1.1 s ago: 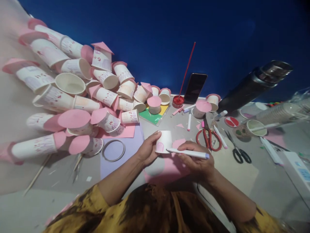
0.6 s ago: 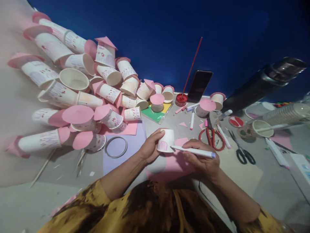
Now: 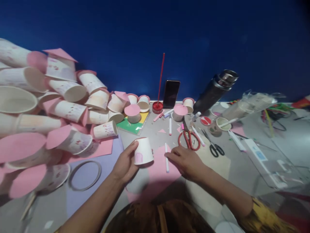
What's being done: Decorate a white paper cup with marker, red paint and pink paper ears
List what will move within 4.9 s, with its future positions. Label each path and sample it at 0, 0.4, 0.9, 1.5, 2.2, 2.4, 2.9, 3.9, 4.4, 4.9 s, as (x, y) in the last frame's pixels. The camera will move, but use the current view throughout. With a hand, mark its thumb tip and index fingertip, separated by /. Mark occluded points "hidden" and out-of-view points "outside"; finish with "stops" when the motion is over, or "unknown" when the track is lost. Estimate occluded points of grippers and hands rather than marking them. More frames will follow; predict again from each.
white paper cup with pink drawing: (143, 151) (144, 151) (148, 152) (147, 154) stops
white marker with pink end: (198, 136) (198, 134) (202, 132) (167, 142) (167, 153) (166, 153) (168, 154) (172, 151) (170, 155) (165, 161)
left hand: (141, 142)/(145, 140) (141, 142)/(146, 140) (143, 142)/(151, 141) (143, 142)/(151, 144) (145, 145)/(152, 147) (145, 145)/(151, 147) (146, 144)/(150, 147) (144, 145)/(155, 146) stops
right hand: (176, 155)/(170, 154) (202, 141)/(199, 135) (209, 137)/(206, 134) (179, 135)/(176, 137) (170, 152)/(167, 151) (170, 152)/(166, 151) (171, 152)/(168, 153) (173, 149)/(170, 148) (172, 152)/(169, 153) (170, 157)/(165, 159)

